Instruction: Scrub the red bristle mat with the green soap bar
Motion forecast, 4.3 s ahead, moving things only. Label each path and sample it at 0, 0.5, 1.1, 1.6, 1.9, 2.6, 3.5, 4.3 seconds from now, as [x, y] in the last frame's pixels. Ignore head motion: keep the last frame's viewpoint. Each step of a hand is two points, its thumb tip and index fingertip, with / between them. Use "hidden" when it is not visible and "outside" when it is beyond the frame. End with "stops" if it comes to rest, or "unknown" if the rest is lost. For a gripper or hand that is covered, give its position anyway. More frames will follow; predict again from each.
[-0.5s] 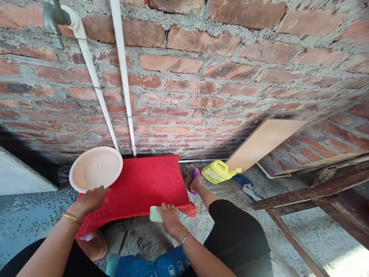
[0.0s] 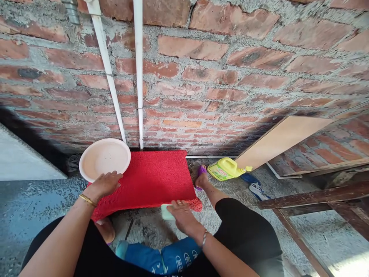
green soap bar: hidden [196, 192] [181, 190] [182, 185] [171, 186] [143, 190] [158, 176] [112, 208]
left hand: [116, 184]/[121, 179] [115, 185]/[119, 180] [117, 185]/[121, 179] [118, 183]/[123, 177] [116, 180]/[120, 174] [108, 182]/[112, 176] [107, 181]/[112, 176] [104, 182]/[109, 176]

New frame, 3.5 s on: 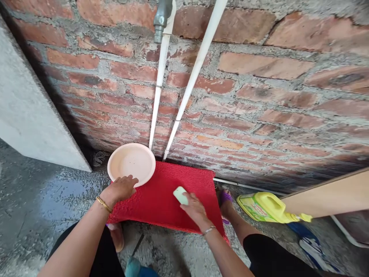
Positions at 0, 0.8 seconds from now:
green soap bar: [181, 195] [130, 217]
right hand: [183, 206]/[182, 195] [138, 228]/[133, 219]

